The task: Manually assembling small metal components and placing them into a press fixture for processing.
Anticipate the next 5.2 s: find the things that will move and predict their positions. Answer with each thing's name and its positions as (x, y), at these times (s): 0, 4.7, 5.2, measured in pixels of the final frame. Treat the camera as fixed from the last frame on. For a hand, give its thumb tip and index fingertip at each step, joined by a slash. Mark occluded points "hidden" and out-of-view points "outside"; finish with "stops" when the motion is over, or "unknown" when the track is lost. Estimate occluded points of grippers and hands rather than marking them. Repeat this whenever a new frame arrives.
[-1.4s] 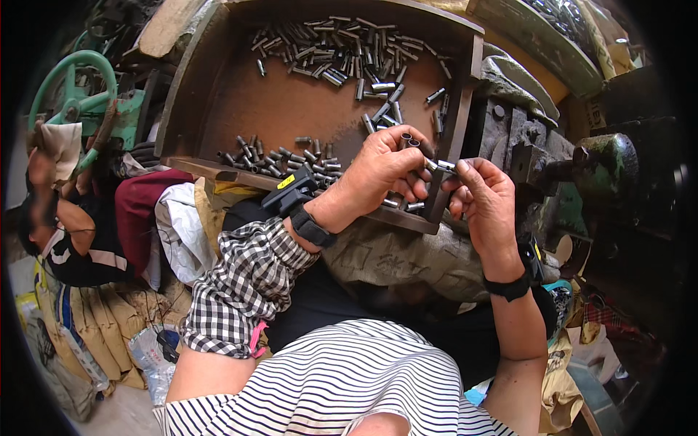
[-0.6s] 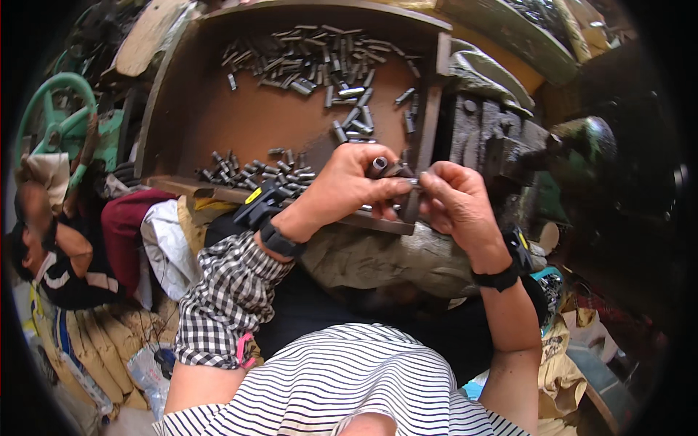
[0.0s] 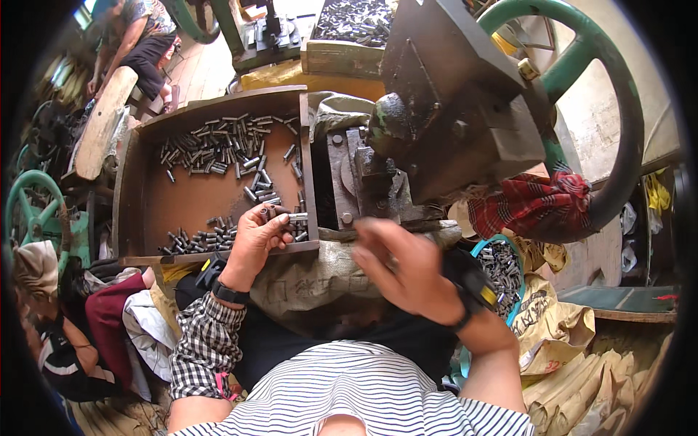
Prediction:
green press handwheel with red plaid cloth: (567, 163) (582, 220) (575, 223)
bunch of metal sleeves with pins: (273, 214) (361, 172) hidden
left hand: (284, 215)/(285, 212) (358, 168)/(360, 164) (308, 172)/(305, 162)
right hand: (359, 255)/(368, 232) (630, 211)/(624, 186) (635, 200)/(628, 178)

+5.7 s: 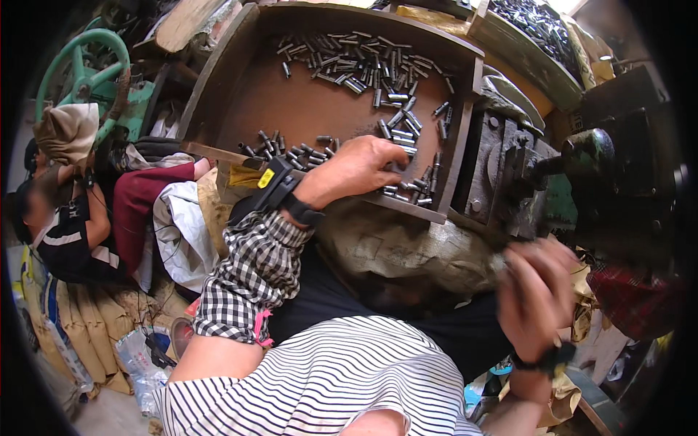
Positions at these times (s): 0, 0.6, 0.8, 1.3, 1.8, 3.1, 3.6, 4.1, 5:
bunch of metal sleeves with pins: hidden hidden hidden (433, 157) (422, 122) (433, 168) (424, 161) (385, 154) (403, 152)
left hand: (399, 177)/(404, 162) (407, 180)/(411, 176) (406, 176)/(408, 173) (444, 159)/(435, 157) (426, 132)/(421, 130) (443, 167)/(445, 166) (427, 164)/(440, 150) (387, 165)/(386, 149) (403, 161)/(398, 150)
right hand: (523, 269)/(526, 260) (428, 155)/(425, 148) (430, 157)/(432, 148) (449, 178)/(445, 176) (442, 193)/(435, 192) (462, 170)/(458, 170) (461, 158)/(462, 157) (440, 164)/(434, 157) (441, 167)/(440, 154)

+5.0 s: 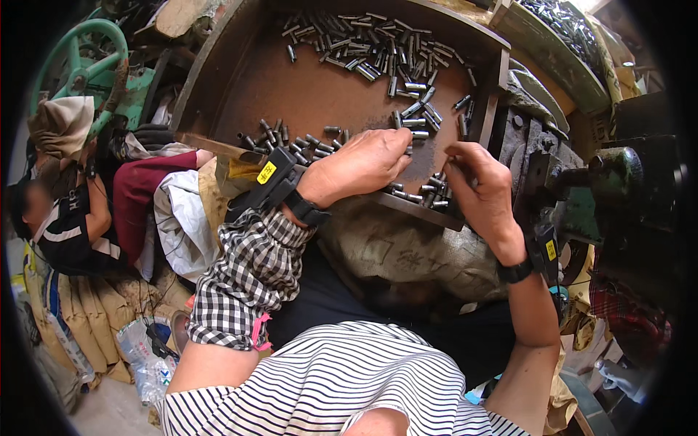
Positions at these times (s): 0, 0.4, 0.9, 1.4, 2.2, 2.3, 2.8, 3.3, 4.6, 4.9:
bunch of metal sleeves with pins: (409, 149) (430, 149) (434, 147) (433, 146) (437, 155) (422, 126) (428, 151) (432, 171) (437, 141) (440, 161)
small shiny metal sleeve: hidden hidden hidden hidden hidden hidden (451, 116) (469, 163) (462, 166) (459, 179)
left hand: (409, 159)/(404, 147) (437, 159)/(440, 158) (442, 153)/(445, 154) (442, 150)/(443, 157) (434, 169)/(447, 147) (428, 141)/(433, 132) (438, 179)/(442, 160) (430, 181)/(421, 166) (451, 154)/(453, 152) (459, 182)/(458, 174)
right hand: (451, 168)/(451, 154) (471, 166)/(471, 161) (472, 167)/(474, 161) (467, 170)/(473, 164) (463, 151)/(465, 138) (473, 126)/(476, 115) (458, 124)/(461, 112) (475, 173)/(480, 158) (478, 167)/(473, 168) (476, 175)/(476, 177)

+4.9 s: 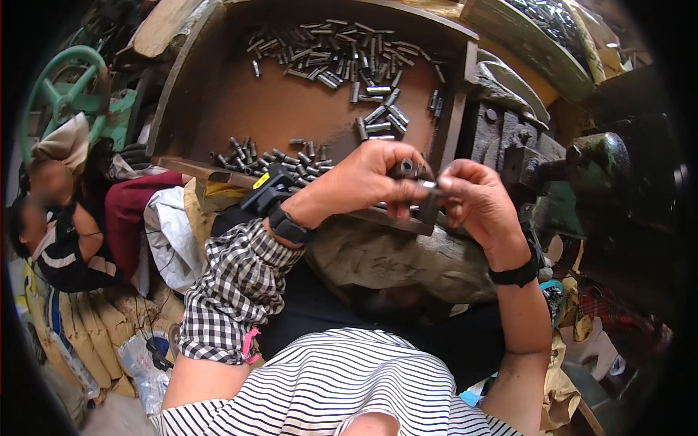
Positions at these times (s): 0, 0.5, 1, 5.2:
green press handwheel with red plaid cloth: (619, 300) (619, 300) (654, 260) hidden
bunch of metal sleeves with pins: (406, 169) (401, 149) (400, 167) (406, 120)
small shiny metal sleeve: (428, 185) (430, 171) (429, 185) hidden
left hand: (426, 189)/(427, 180) (415, 161)/(415, 156) (415, 182)/(413, 177) (418, 152)/(415, 134)
right hand: (445, 181)/(446, 182) (455, 197)/(461, 187) (634, 345)/(640, 329) unknown

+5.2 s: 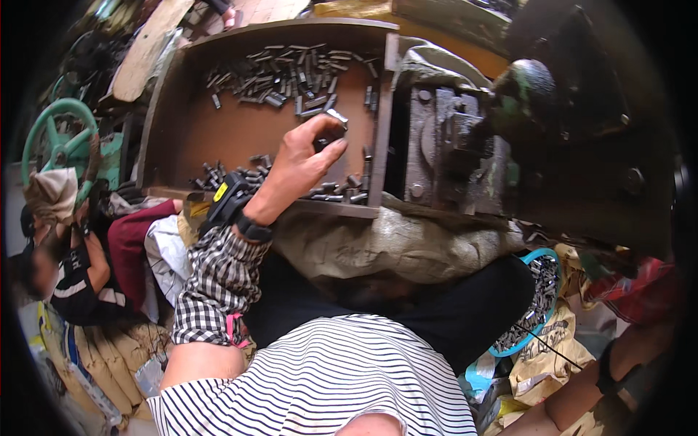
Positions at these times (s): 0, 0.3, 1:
left hand: (347, 146)/(344, 131) (344, 188)/(347, 170) (337, 171)/(338, 171)

